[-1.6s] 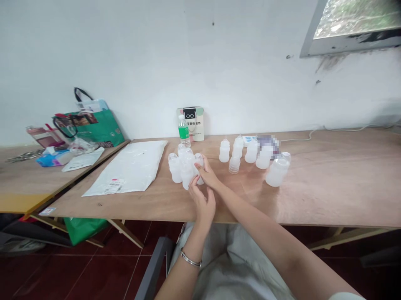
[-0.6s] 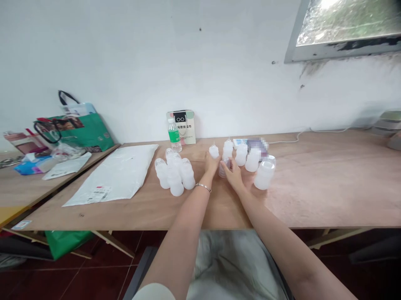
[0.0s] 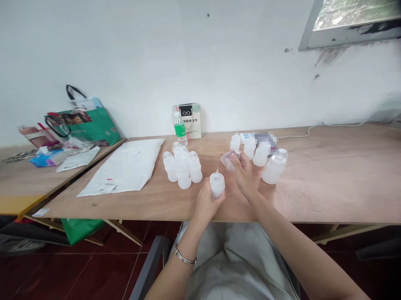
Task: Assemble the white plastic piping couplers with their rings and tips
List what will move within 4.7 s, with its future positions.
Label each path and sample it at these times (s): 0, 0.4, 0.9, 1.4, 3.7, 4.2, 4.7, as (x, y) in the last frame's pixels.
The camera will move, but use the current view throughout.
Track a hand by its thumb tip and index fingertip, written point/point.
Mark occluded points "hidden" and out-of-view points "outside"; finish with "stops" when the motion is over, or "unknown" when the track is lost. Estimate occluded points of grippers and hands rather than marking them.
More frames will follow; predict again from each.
frosted white baby bottle: (217, 185) (215, 186) (214, 186) (214, 185) (200, 172) stops
clear plastic dome cap: (229, 160) (214, 171) (215, 176) (215, 175) (200, 160) stops
frosted white baby bottle: (236, 142) (236, 142) (236, 142) (236, 142) (237, 141) (237, 143) (229, 165)
clear plastic dome cap: (232, 155) (232, 155) (232, 155) (232, 155) (241, 161) (239, 163) (232, 156)
left hand: (223, 192)/(217, 183) (223, 194)/(215, 180) (221, 194)/(215, 181) (220, 192)/(214, 179) (241, 135)/(236, 133) (245, 140)/(241, 133) (239, 179)/(238, 164)
right hand: (232, 154)/(228, 152) (211, 174)/(211, 166) (210, 181)/(210, 171) (210, 178)/(208, 169) (234, 159)/(237, 156) (231, 161)/(233, 157) (226, 162)/(229, 162)

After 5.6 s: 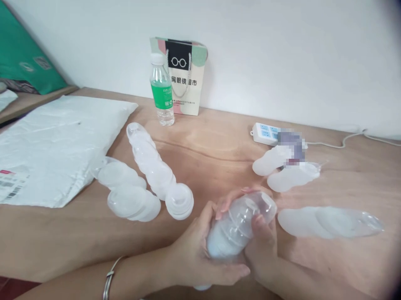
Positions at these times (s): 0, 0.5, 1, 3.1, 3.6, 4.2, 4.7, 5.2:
frosted white baby bottle: (224, 240) (235, 265) (246, 242) (241, 154) stops
clear plastic dome cap: (252, 213) (292, 197) (286, 174) hidden hidden hidden hidden hidden
frosted white baby bottle: (271, 161) (271, 161) (271, 161) (271, 161) (256, 173) (235, 189) (220, 188) (220, 191)
left hand: (246, 273)/(238, 221) outside/(239, 240) (253, 262)/(246, 217) unknown
right hand: (257, 215)/(249, 201) (307, 192)/(291, 178) (241, 184)/(269, 155) unknown

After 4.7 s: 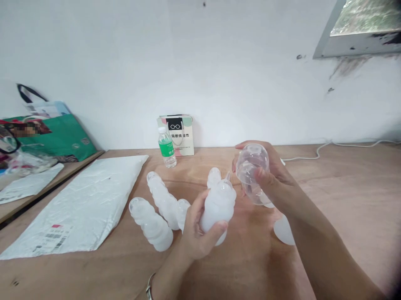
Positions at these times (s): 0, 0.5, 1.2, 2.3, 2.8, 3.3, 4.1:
clear plastic dome cap: (253, 169) (239, 169) (244, 192) (244, 218) (244, 220) (326, 178) (277, 180)
frosted white baby bottle: (218, 210) (218, 212) (224, 220) (227, 221) (225, 220) (220, 210) (220, 210)
left hand: (228, 223)/(220, 196) (226, 222)/(222, 198) (233, 232)/(228, 203) (232, 235)/(230, 210) (230, 231)/(227, 208) (226, 219)/(218, 199) (226, 219)/(220, 201)
right hand: (252, 167)/(239, 151) (241, 168)/(229, 156) (248, 192)/(235, 178) (230, 226)/(226, 213) (228, 225)/(221, 207) (320, 175)/(334, 167) (270, 184)/(272, 175)

